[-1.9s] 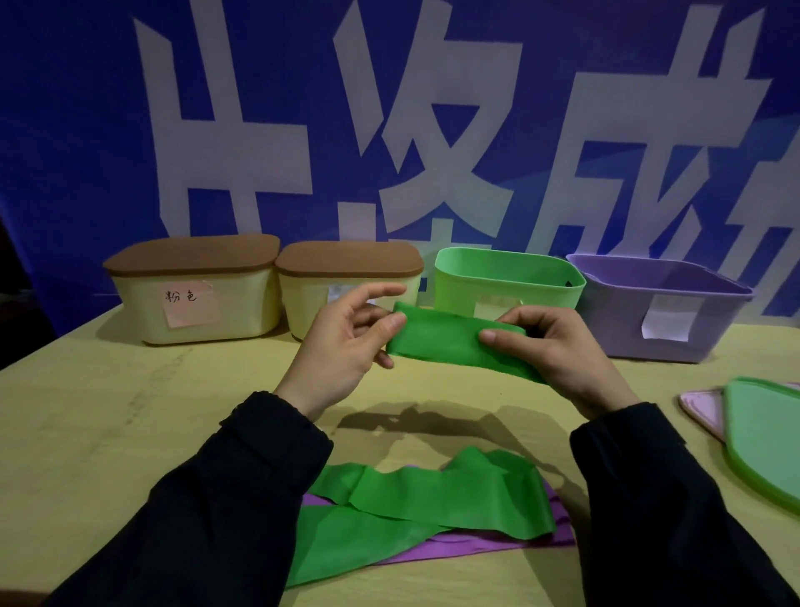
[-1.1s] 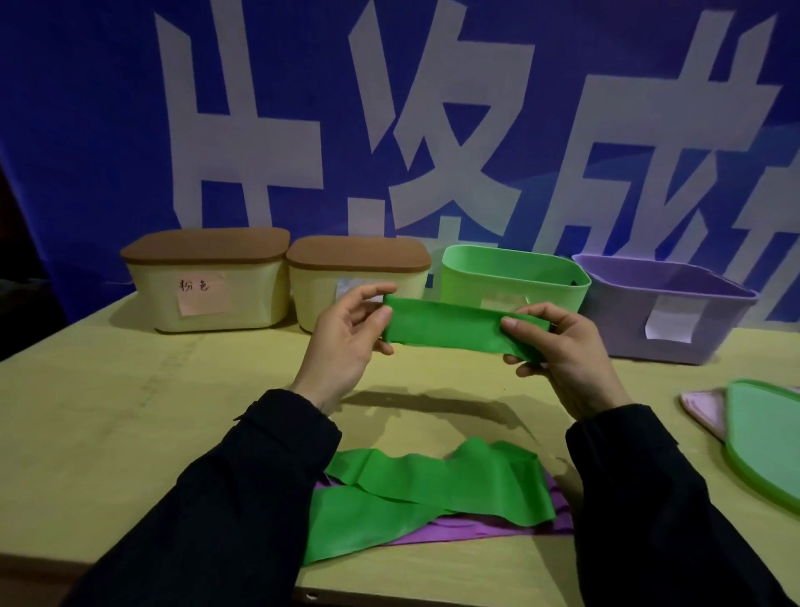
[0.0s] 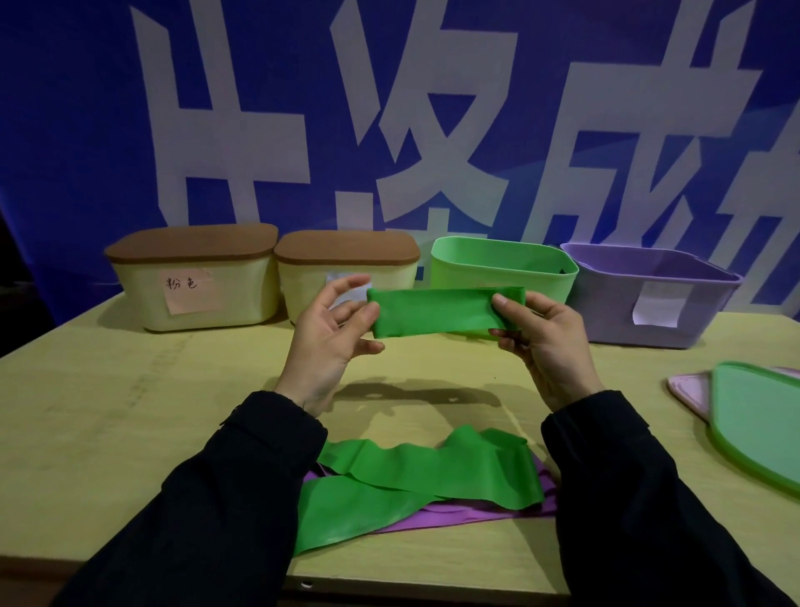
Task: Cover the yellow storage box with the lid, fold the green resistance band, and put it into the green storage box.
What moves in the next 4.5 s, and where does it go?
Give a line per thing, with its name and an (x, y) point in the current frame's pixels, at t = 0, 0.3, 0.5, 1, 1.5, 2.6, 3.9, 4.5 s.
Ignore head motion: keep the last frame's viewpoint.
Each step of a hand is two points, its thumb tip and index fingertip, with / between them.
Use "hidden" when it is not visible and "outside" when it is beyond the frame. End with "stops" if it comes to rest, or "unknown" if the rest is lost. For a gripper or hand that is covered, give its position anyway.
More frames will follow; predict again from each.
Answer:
green resistance band: (445, 312) (437, 315) (440, 315) (443, 312) (447, 316) (441, 322) (439, 309) (437, 332)
left hand: (378, 307)/(373, 283) (379, 311)/(369, 295) (379, 310)/(372, 295) (379, 311)/(361, 301) (377, 311)/(387, 295) (383, 316)/(390, 299) (399, 300)/(409, 281) (409, 323)/(414, 308)
right hand: (496, 303)/(494, 298) (486, 308)/(482, 303) (489, 308)/(485, 302) (510, 298)/(499, 293) (502, 303)/(491, 297) (484, 309)/(473, 307) (469, 299)/(464, 302) (462, 322)/(459, 325)

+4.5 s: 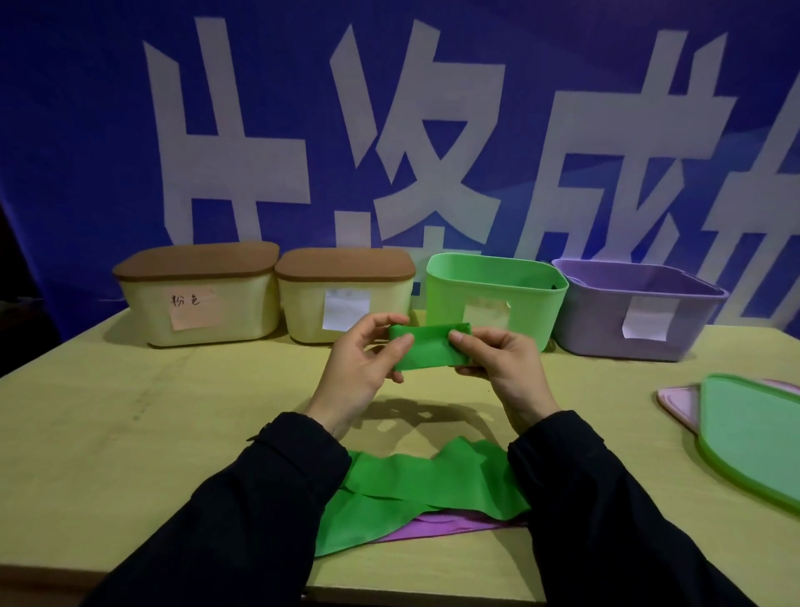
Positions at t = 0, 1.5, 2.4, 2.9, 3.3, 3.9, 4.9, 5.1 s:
green resistance band: (430, 347) (421, 347) (423, 353) (417, 355) (421, 352) (416, 353) (447, 300) (470, 290)
left hand: (403, 338)/(407, 324) (409, 340)/(396, 325) (405, 346)/(414, 328) (413, 351)/(404, 333) (411, 346)/(414, 329) (405, 347)/(410, 313) (442, 304)/(451, 284) (459, 287)/(466, 277)
right hand: (453, 336)/(451, 340) (440, 341)/(437, 344) (434, 345)/(434, 346) (429, 352)/(432, 351) (433, 350)/(431, 348) (425, 353)/(425, 346) (454, 312)/(468, 306) (483, 302)/(481, 289)

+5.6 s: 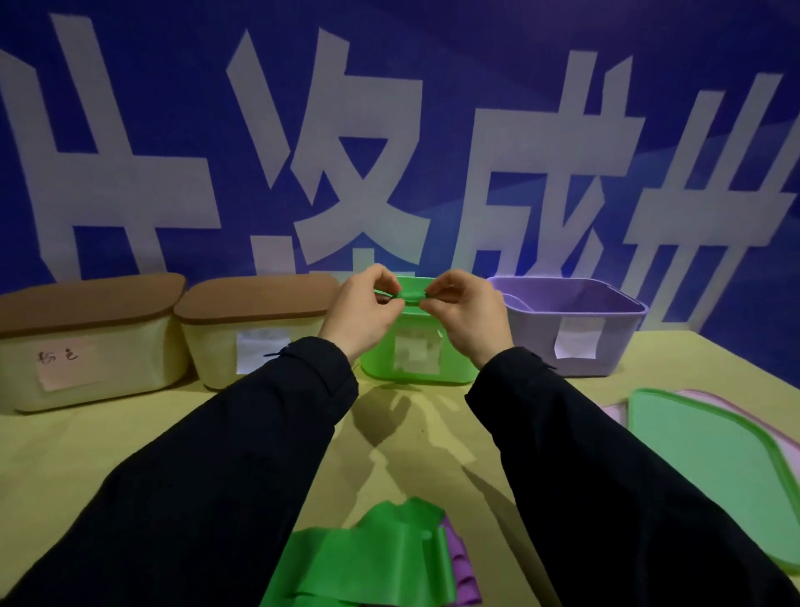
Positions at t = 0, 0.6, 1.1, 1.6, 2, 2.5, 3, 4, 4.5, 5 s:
green resistance band: (375, 554) (375, 554) (375, 554) (282, 531) (308, 484) (374, 469) (384, 506) stops
left hand: (402, 299)/(400, 293) (399, 305)/(397, 307) (251, 458)/(226, 473) (169, 547)/(166, 536) (247, 375)/(267, 363) (342, 319)/(352, 314) (345, 391)/(358, 387) (345, 387)/(349, 377) (344, 390)/(351, 381) (352, 393)/(347, 373)
right hand: (420, 302)/(428, 296) (413, 308)/(416, 309) (271, 471)/(272, 476) (220, 511)/(220, 516) (267, 397)/(269, 359) (361, 316)/(364, 316) (377, 389)/(367, 395) (365, 396)/(361, 385) stops

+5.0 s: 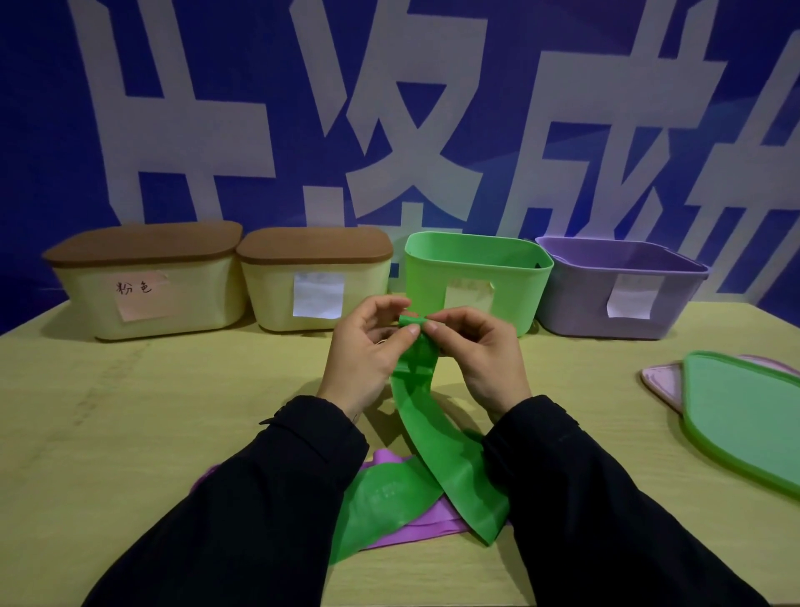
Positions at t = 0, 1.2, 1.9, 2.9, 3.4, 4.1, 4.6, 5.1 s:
green resistance band: (439, 442) (459, 411) (474, 409) (481, 353) (474, 359) (463, 346) (466, 336) (460, 344)
left hand: (414, 328)/(411, 308) (422, 321)/(421, 319) (429, 321)/(426, 304) (416, 318)/(397, 300) (406, 312)/(424, 290) (415, 316)/(407, 304) (409, 313)/(390, 296) (401, 303)/(413, 289)
right hand: (428, 329)/(426, 324) (438, 323)/(440, 319) (431, 322)/(439, 324) (451, 324)/(454, 322) (441, 328)/(446, 330) (446, 323)/(448, 327) (457, 314)/(458, 315) (443, 318)/(447, 322)

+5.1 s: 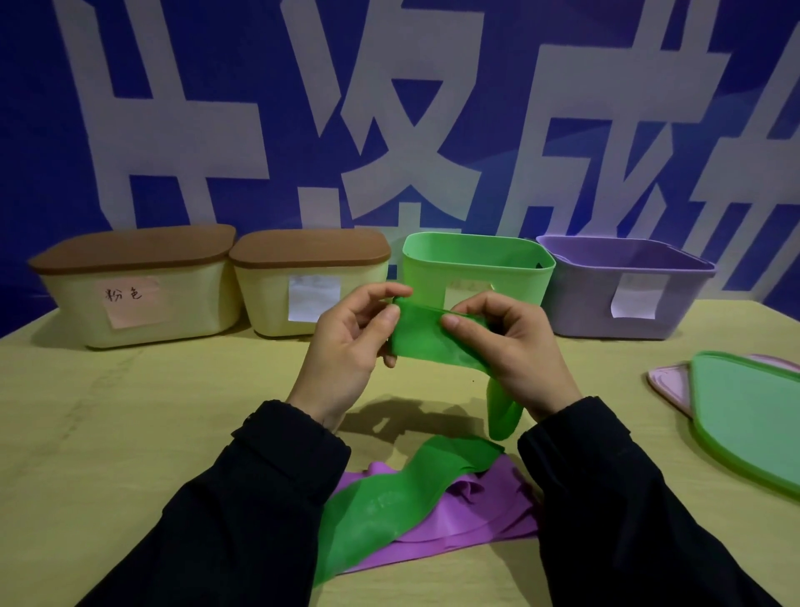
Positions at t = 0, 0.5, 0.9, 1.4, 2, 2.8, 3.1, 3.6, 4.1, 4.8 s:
left hand: (398, 307)/(410, 292) (412, 322)/(403, 304) (417, 332)/(404, 306) (418, 331)/(415, 300) (419, 329)/(418, 307) (400, 316)/(417, 296) (405, 320)/(403, 296) (405, 317)/(407, 296) (404, 313)/(420, 296) (414, 321)/(417, 293)
right hand: (442, 323)/(446, 326) (446, 321)/(452, 322) (451, 318)/(456, 319) (441, 321)/(448, 325) (435, 330)/(440, 328) (440, 336)/(448, 343) (447, 333)/(449, 344) (441, 343)/(454, 348) (443, 335)/(449, 337) (462, 332)/(465, 330)

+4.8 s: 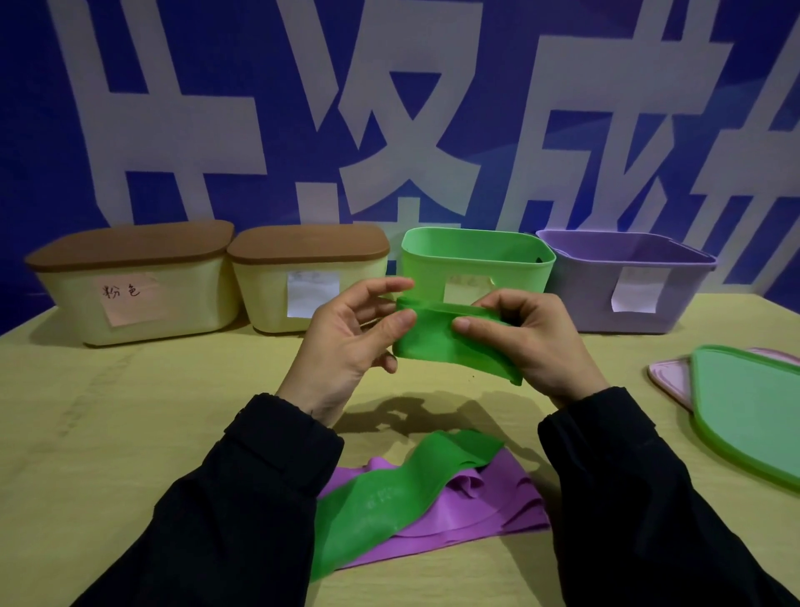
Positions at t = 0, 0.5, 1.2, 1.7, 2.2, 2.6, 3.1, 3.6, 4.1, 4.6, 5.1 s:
green resistance band: (450, 340) (447, 337) (448, 344) (447, 345) (436, 336) (439, 322) (426, 317) (434, 319) (434, 320) (428, 327) (432, 328)
left hand: (412, 316)/(415, 288) (408, 316)/(393, 297) (416, 325)/(412, 300) (412, 319)/(423, 295) (403, 303)/(410, 288) (393, 300)/(399, 271) (380, 295)/(385, 275) (390, 298)/(404, 273) (404, 307)/(402, 280) (409, 313)/(387, 292) (406, 311)/(414, 291)
right hand: (462, 326)/(465, 325) (464, 326)/(468, 325) (447, 328)/(457, 329) (444, 331)/(451, 332) (446, 340)/(453, 328) (465, 313)/(463, 311) (448, 328)/(446, 316) (458, 311)/(452, 319) (458, 308)/(454, 320) (452, 312)/(447, 326) (446, 314)/(444, 328)

